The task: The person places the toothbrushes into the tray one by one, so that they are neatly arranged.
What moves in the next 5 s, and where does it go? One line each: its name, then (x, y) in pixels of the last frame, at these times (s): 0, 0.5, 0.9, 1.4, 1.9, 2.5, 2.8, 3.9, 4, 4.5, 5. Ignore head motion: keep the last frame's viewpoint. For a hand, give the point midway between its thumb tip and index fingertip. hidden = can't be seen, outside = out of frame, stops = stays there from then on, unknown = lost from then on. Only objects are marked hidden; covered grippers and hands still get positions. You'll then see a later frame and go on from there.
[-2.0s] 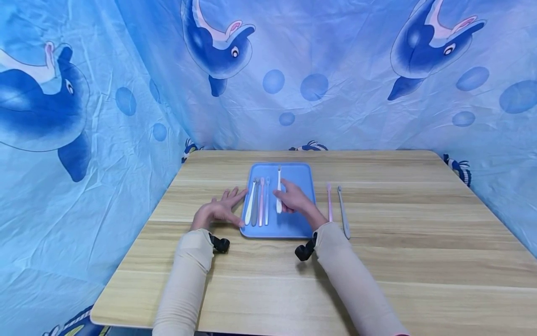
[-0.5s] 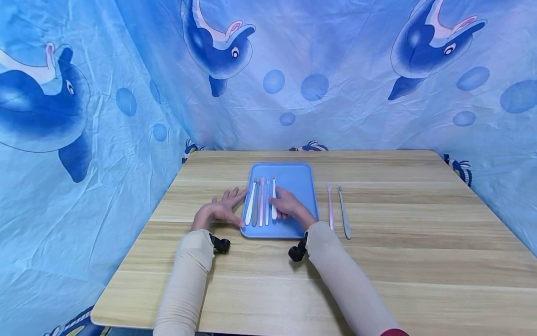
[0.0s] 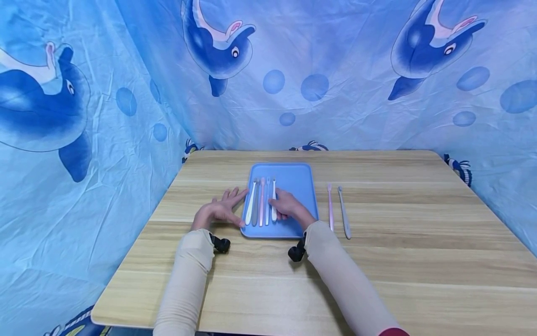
right hand: (265, 196) (265, 198) (266, 198) (267, 197) (288, 184) (314, 178) (323, 178) (345, 186) (346, 187) (350, 195) (350, 199)

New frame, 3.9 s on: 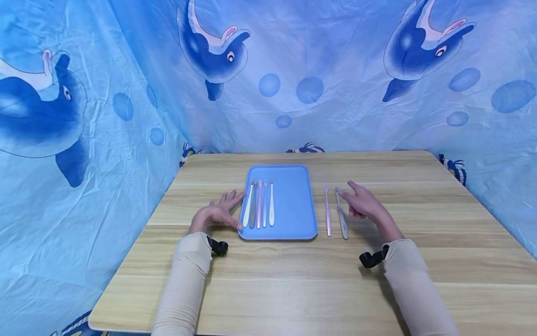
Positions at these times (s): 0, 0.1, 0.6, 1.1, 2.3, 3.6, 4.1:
right hand: (341, 186) (342, 188) (346, 196) (347, 200) stops

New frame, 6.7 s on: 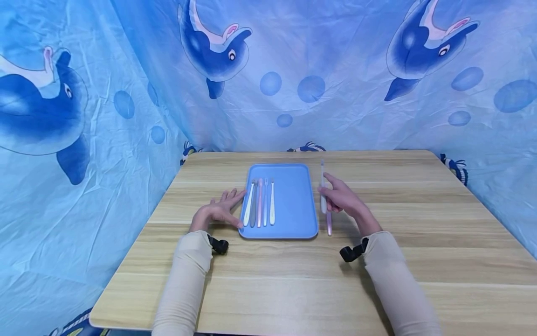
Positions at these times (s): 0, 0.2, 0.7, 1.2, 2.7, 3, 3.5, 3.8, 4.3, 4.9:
gray toothbrush: (323, 187) (320, 186) (312, 186) (304, 186) (285, 193) (284, 195) (282, 198) (281, 198) (280, 201) (279, 203)
right hand: (317, 180) (314, 180) (306, 179) (298, 179) (280, 186) (278, 188) (276, 191) (275, 192) stops

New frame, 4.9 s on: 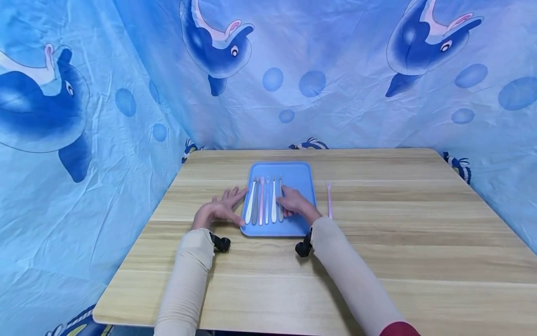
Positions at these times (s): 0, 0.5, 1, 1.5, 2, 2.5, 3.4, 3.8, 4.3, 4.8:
right hand: (275, 191) (275, 190) (300, 177) (311, 165) (326, 173) (331, 185) (327, 199) stops

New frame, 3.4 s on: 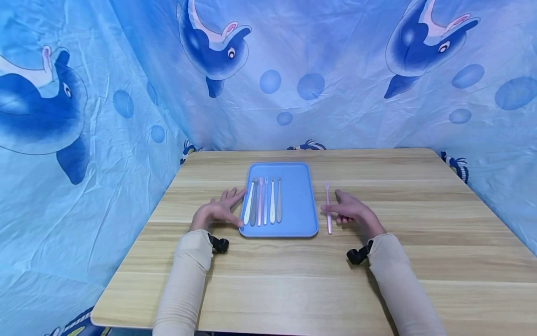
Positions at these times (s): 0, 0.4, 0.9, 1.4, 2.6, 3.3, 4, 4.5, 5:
pink toothbrush: (328, 208) (329, 208) (334, 207) (334, 205) (328, 189) (317, 184) (307, 185) (302, 186) (296, 189)
right hand: (327, 199) (326, 202) (327, 201) (328, 200) (322, 181) (311, 177) (300, 178) (296, 179) (290, 182)

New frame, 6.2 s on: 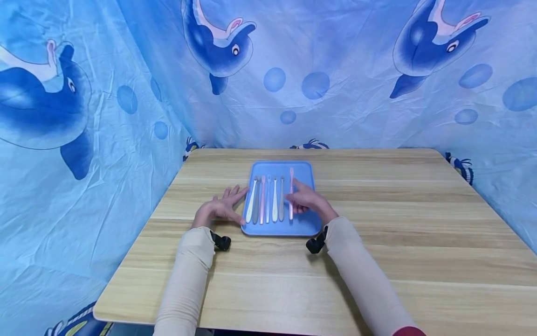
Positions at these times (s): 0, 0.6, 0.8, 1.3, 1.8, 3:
right hand: (284, 187) (282, 189) (281, 190) (280, 192) (282, 192) (302, 181)

